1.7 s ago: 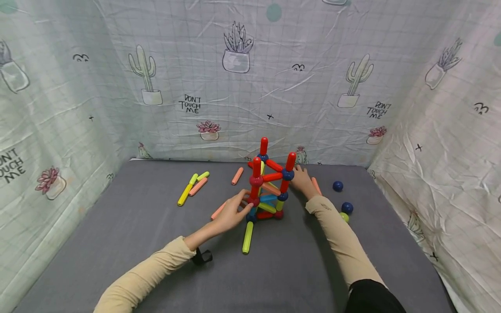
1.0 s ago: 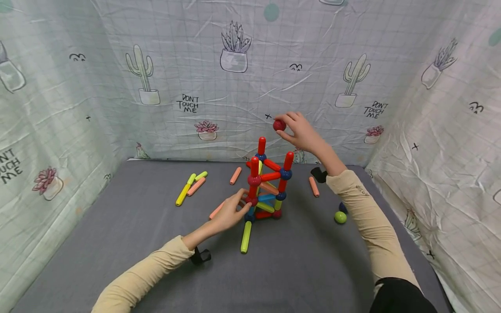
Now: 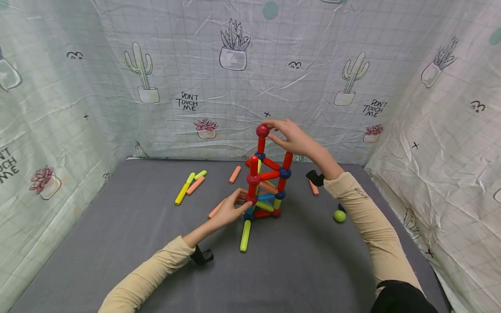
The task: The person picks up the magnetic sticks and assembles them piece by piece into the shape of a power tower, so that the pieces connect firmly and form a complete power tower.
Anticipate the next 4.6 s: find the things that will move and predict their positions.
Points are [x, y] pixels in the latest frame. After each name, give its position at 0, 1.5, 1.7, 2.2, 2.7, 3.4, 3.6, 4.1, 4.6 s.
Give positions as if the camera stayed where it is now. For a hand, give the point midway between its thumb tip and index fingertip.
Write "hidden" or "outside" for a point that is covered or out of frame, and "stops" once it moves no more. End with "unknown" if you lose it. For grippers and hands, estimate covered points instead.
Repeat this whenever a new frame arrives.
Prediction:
dark blue magnetic ball: hidden [333, 185] [331, 183] [308, 145] [258, 148] [254, 150] stops
right hand: [264, 131] [331, 185] [328, 182] [304, 148] [257, 151] [280, 149] [302, 159] [334, 190] [342, 205]

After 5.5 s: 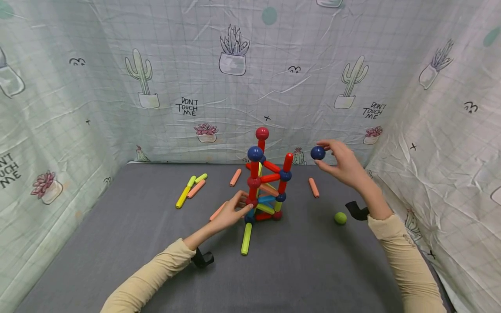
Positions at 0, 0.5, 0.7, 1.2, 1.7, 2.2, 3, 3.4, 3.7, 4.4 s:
red magnetic ball: [262, 133] [262, 133] [262, 133] [264, 132] [271, 129] stops
dark blue magnetic ball: [255, 154] [255, 154] [255, 154] [254, 151] [250, 144] stops
dark blue magnetic ball: [318, 153] [290, 149] stops
long lime green stick: [247, 238] [247, 238] [247, 238] [244, 236] [235, 223] [237, 223] [236, 209] [231, 204] [236, 208] [273, 172]
left hand: [250, 203] [250, 203] [250, 203] [249, 200] [243, 192] [238, 222] [237, 211] [235, 207] [229, 208] [271, 172]
right hand: [316, 156] [289, 150] [289, 150] [284, 174] stops

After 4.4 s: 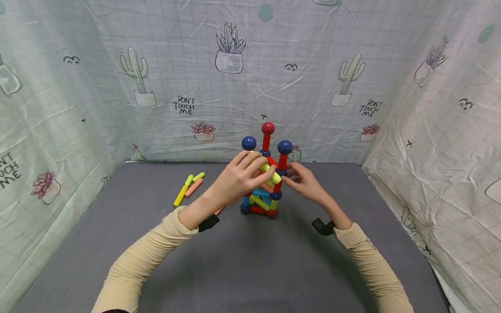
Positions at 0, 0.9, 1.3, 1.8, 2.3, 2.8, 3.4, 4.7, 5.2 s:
red magnetic ball: [268, 128] [268, 128] [268, 128] [267, 128] [289, 140] stops
dark blue magnetic ball: [249, 143] [249, 143] [249, 143] [249, 140] [261, 130] stops
dark blue magnetic ball: [285, 147] [285, 147] [285, 147] [284, 146] [258, 150] [254, 149] stops
long lime green stick: [268, 170] [265, 159] [265, 158] [265, 158] [259, 141] stops
long salmon stick: [310, 185] [310, 185] [310, 185] [310, 185] [310, 185] [310, 185] [312, 188] [306, 144] [276, 157]
left hand: [266, 171] [268, 160] [267, 163] [249, 172] [250, 156] [240, 157] [254, 170] [256, 148] [254, 150]
right hand: [280, 173] [280, 172] [281, 172] [281, 174] [264, 185] [298, 162] [303, 169] [304, 146] [277, 160]

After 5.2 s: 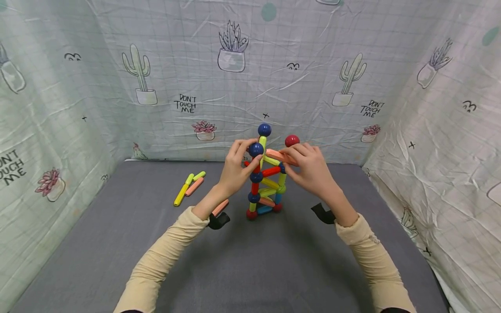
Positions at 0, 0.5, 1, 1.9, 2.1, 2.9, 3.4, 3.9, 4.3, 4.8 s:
red magnetic ball: [292, 141] [292, 141] [292, 141] [292, 145] [284, 153] [253, 149] stops
dark blue magnetic ball: [265, 130] [265, 130] [265, 130] [272, 128] [282, 134] [286, 145] stops
dark blue magnetic ball: [256, 150] [256, 150] [259, 149] [254, 144] [251, 139] [260, 129] stops
long lime green stick: [263, 143] [263, 143] [263, 143] [265, 145] [267, 148] [270, 151] stops
long salmon stick: [280, 156] [275, 160] [273, 159] [270, 158] [264, 159] [258, 143] stops
long salmon stick: [220, 208] [220, 208] [220, 208] [220, 208] [220, 208] [220, 208] [220, 208] [221, 206] [223, 203] [221, 152]
left hand: [258, 149] [258, 150] [260, 149] [249, 171] [243, 166] [248, 153] [227, 191] [224, 208] [219, 205] [220, 157]
right hand: [281, 160] [276, 164] [272, 161] [282, 169] [279, 177] [257, 183] [286, 165] stops

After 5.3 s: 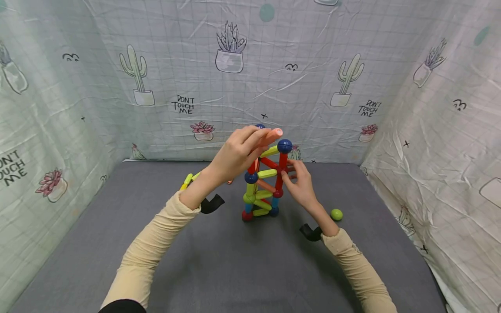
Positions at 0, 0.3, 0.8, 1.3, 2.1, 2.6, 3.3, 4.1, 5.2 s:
long salmon stick: [267, 138] [273, 144] [274, 164] [271, 162] [267, 162] [263, 162] stops
left hand: [266, 142] [274, 148] [271, 161] [266, 162] [254, 164] [246, 174] [230, 184] [192, 180] [183, 182]
right hand: [281, 166] [281, 166] [282, 169] [283, 169] [281, 171] [278, 175] stops

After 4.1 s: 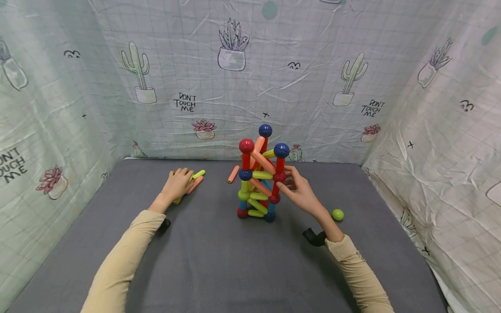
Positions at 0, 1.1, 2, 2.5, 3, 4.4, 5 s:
short lime green stick: hidden [189, 177] [207, 149] [256, 139] [266, 147] [261, 145] [261, 145]
left hand: [193, 179] [184, 181] [204, 150] [255, 142] [262, 146] [269, 167] [270, 162]

